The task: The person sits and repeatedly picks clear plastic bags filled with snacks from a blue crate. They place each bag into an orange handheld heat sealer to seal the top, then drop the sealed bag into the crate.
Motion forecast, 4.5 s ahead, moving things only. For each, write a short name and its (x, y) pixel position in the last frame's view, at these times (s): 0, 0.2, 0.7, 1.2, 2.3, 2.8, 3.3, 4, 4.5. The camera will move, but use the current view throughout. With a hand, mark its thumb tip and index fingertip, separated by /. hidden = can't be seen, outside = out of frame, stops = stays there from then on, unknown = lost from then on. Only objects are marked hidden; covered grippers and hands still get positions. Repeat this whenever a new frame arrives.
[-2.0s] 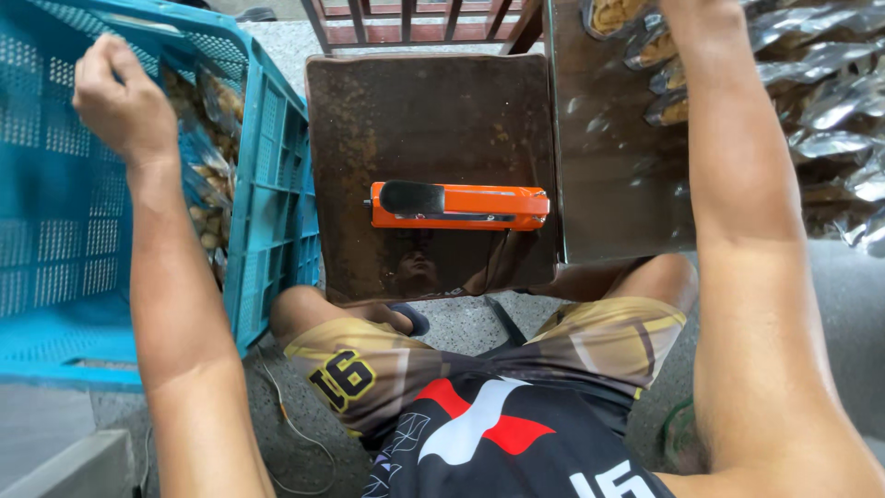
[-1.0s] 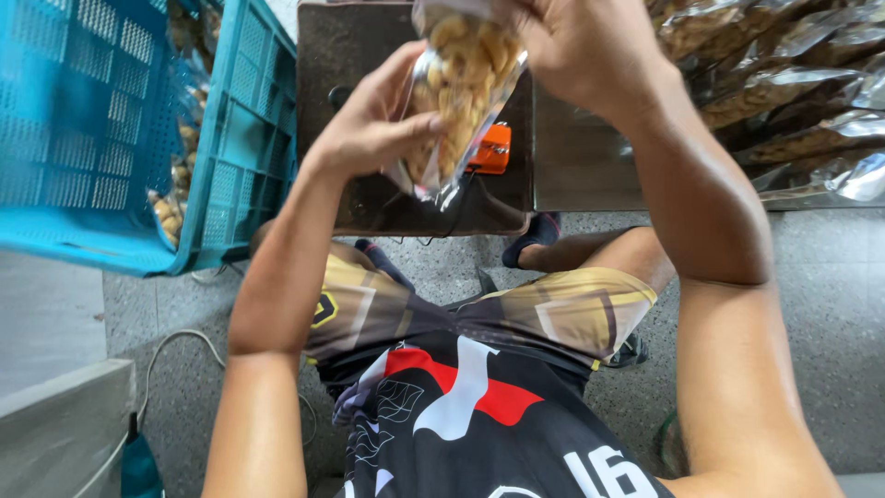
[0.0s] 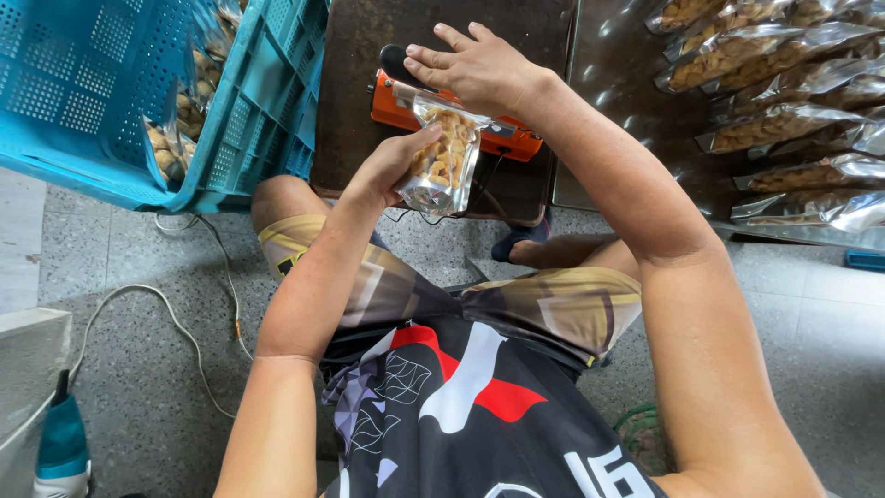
clear bag of snacks: (442, 155) (443, 157) (440, 159) (438, 161) (432, 181) (228, 111) outside hidden hidden
clear bag of snacks: (726, 58) (726, 58) (726, 58) (726, 58) (726, 58) (726, 58) (726, 58) (726, 58) (749, 25)
left hand: (436, 129)/(449, 143) (437, 128)/(451, 144) (435, 129)/(449, 146) (433, 131)/(447, 146) (413, 166)/(441, 176) (223, 101)/(179, 16) outside outside outside
right hand: (442, 88)/(407, 61) (443, 97)/(405, 67) (440, 100)/(403, 69) (440, 104)/(400, 69) (473, 98)/(469, 83) (235, 35)/(222, 28) outside outside (768, 38)/(760, 21)

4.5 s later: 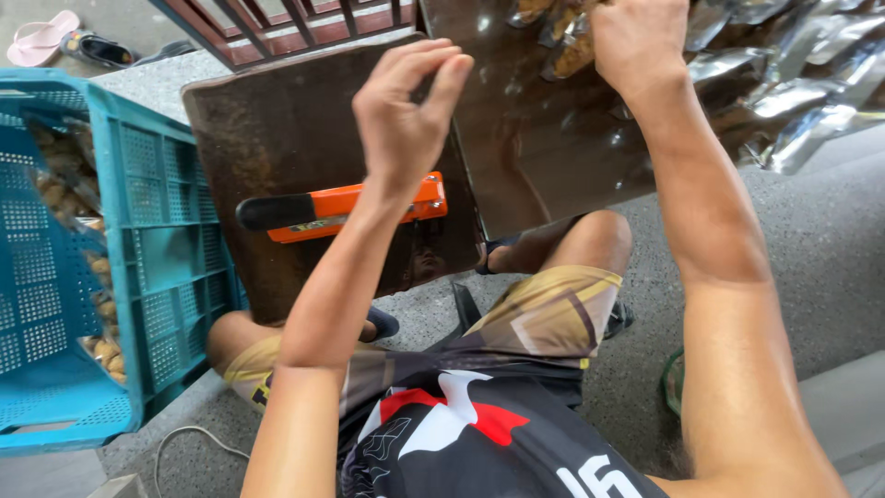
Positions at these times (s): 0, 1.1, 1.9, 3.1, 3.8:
orange heat sealer: (346, 210) (346, 210) (376, 214) (374, 212) (360, 220)
clear bag of snacks: (574, 50) (388, 296) (371, 281) (370, 284) (357, 307)
left hand: (461, 62)/(451, 48) (391, 305)/(379, 265) (363, 265)/(375, 245) (361, 267)/(373, 245) (349, 306)/(360, 275)
right hand: (616, 26)/(600, 15) (370, 195)/(321, 175) (377, 205)/(320, 182) (366, 201)/(320, 180) (381, 174)/(328, 170)

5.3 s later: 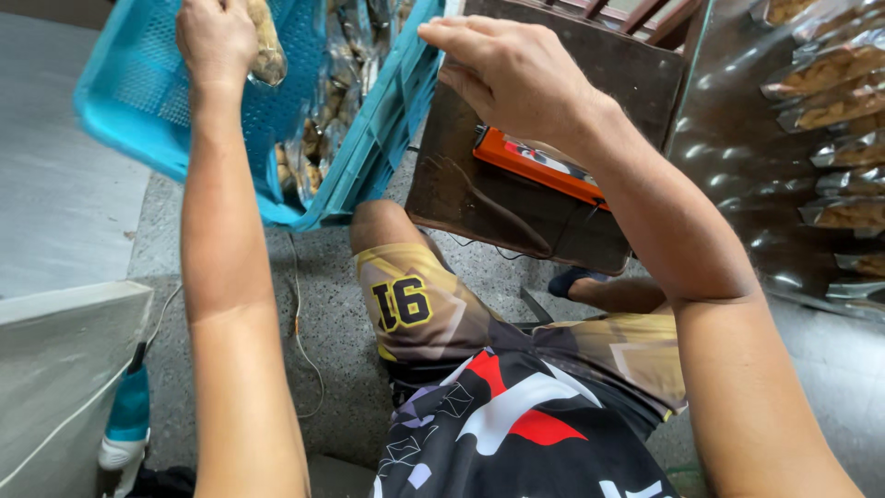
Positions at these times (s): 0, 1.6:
left hand: outside (769, 228)/(791, 181)
right hand: (445, 71)/(426, 27) outside

